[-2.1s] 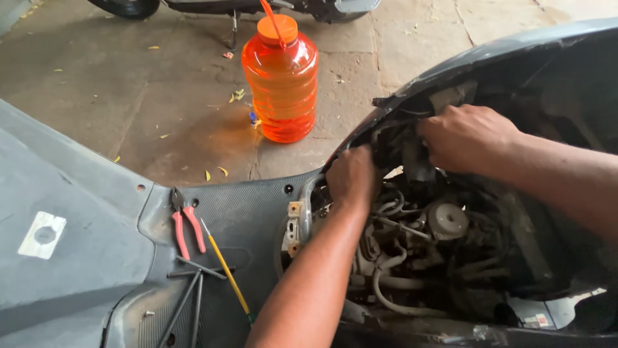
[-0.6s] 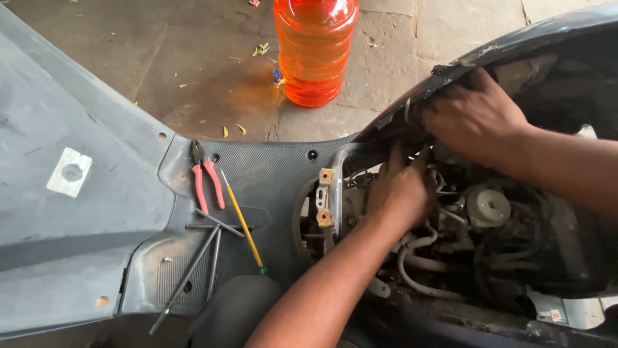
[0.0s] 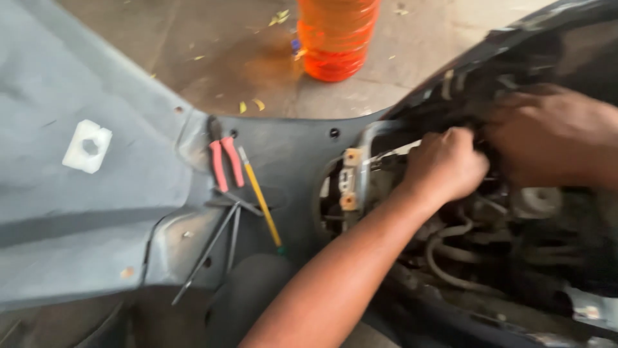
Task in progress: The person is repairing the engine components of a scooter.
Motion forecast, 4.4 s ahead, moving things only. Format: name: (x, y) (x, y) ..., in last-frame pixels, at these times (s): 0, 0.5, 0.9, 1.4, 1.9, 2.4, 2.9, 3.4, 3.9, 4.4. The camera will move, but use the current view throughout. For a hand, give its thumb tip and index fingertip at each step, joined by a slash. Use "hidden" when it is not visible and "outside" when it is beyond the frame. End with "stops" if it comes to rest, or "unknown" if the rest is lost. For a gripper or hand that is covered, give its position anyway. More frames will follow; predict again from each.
black wiring harness with rubber boot: (486, 135) (482, 123) (481, 125) (484, 126) (514, 117) (516, 115) (520, 117) (517, 118) (492, 120) (479, 109)
left hand: (468, 159)/(460, 151) (452, 126)/(446, 129) (461, 124)/(448, 130) (466, 125)/(453, 133) (441, 119)/(442, 118) (443, 116)/(441, 119) (453, 133)/(445, 124) (464, 128)/(444, 124) (473, 128)/(457, 113) (462, 129)/(448, 128)
right hand: (503, 161)/(495, 136) (509, 159)/(516, 157) (507, 164)/(520, 165) (511, 171)/(523, 173) (499, 193)/(503, 180) (501, 183)/(512, 187) (492, 179)/(523, 186) (492, 180)/(515, 187) (490, 156)/(488, 145) (504, 142)/(495, 123)

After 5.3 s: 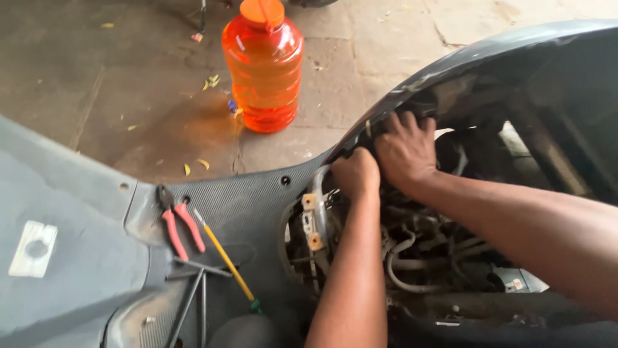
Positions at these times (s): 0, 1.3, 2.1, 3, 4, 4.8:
pink-handled pliers: (175, 216) (175, 216) (180, 217) (366, 183) (368, 188) (365, 197)
black wiring harness with rubber boot: (381, 130) (372, 148) (389, 171) stops
left hand: (357, 151)/(356, 156) (356, 165)/(357, 159) (195, 224)/(164, 223) (355, 162)/(358, 168) (390, 227)/(380, 188) (373, 187)/(357, 186)
right hand: (385, 151)/(388, 148) (378, 168)/(379, 163) (451, 235)/(439, 209) (387, 208)/(392, 198) (385, 201)/(380, 200) (372, 219)/(353, 223)

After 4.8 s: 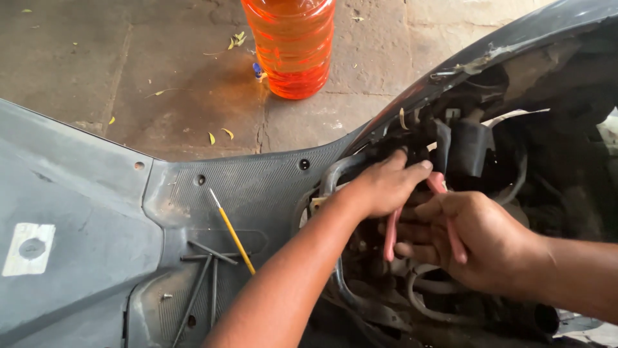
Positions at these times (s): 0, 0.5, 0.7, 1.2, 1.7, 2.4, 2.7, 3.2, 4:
right hand: (422, 204)/(397, 205) (421, 205)/(409, 222) (419, 201)/(415, 227) (415, 206)/(439, 223) (419, 199)/(410, 202) (414, 206)/(394, 218) (415, 201)/(410, 221) (414, 201)/(415, 219) (418, 200)/(423, 222)

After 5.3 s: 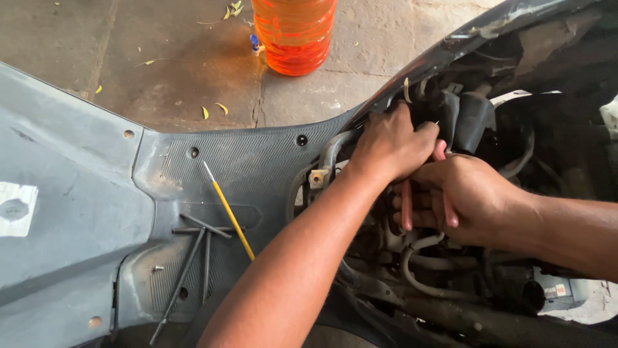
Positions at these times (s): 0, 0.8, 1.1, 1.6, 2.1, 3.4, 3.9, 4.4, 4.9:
pink-handled pliers: (436, 157) (431, 155) (433, 152) (479, 251) (499, 255) (182, 214) (213, 266) stops
black wiring harness with rubber boot: (471, 122) (464, 120) (462, 115) (452, 113) (462, 115) (463, 109) (485, 104) (482, 104) (490, 108)
left hand: (432, 123)/(405, 116) (413, 95)/(411, 94) (409, 87)/(409, 91) (409, 93)/(395, 92) (401, 90)/(394, 97) (191, 225)/(175, 218) (434, 100)/(393, 121) (395, 48)/(394, 56) (392, 139)/(389, 127)
right hand: (416, 170)/(398, 191) (409, 172)/(398, 181) (409, 169)/(419, 187) (487, 262)/(478, 263) (515, 249)/(490, 251) (537, 102)/(528, 91) (529, 103)/(509, 88) (490, 130)/(478, 62) (539, 32)/(536, 44)

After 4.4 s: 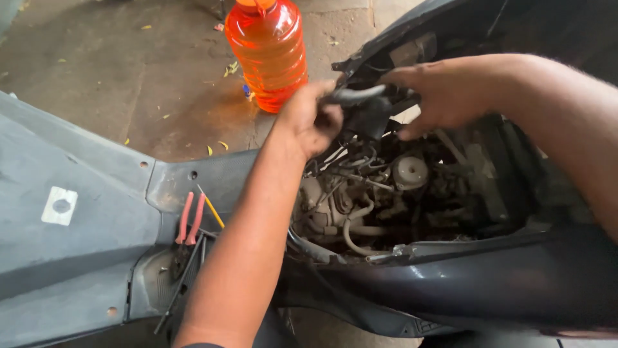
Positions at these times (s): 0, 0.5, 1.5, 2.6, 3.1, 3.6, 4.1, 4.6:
black wiring harness with rubber boot: (369, 114) (373, 115) (357, 134) (365, 117) (370, 114) (394, 101) (368, 125) (345, 129)
left hand: (332, 82)/(333, 87) (349, 151)/(347, 141) (357, 150)/(351, 149) (350, 119)/(354, 116) (358, 114)/(348, 124) (379, 127)/(392, 118) (416, 172)/(414, 162) (468, 223)/(468, 210)
right hand: (404, 131)/(392, 82) (417, 57)/(428, 64) (372, 158)/(382, 139) (430, 71)/(428, 47) (460, 68)/(481, 70) (557, 79)/(570, 88) (567, 143)/(577, 152) (572, 196)/(579, 202)

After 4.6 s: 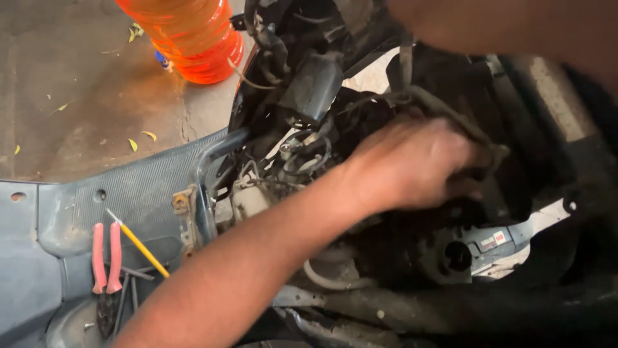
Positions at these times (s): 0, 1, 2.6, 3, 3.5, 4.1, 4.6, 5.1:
black wiring harness with rubber boot: (312, 87) (317, 53) (331, 60) (304, 63) (297, 55) (320, 66) (336, 71) (313, 73)
wire with white plug connector: hidden hidden hidden hidden hidden (286, 88) (293, 107) (299, 124)
left hand: (472, 182)/(470, 166) (366, 105)/(370, 71) (314, 108)/(302, 111) (317, 117)/(287, 95) (336, 72)/(314, 77) (297, 101)/(308, 90) (325, 119)/(299, 91) (284, 109)/(285, 126)
right hand: (566, 120)/(573, 125) (546, 148)/(547, 148) outside (388, 40)/(381, 26) outside outside outside outside

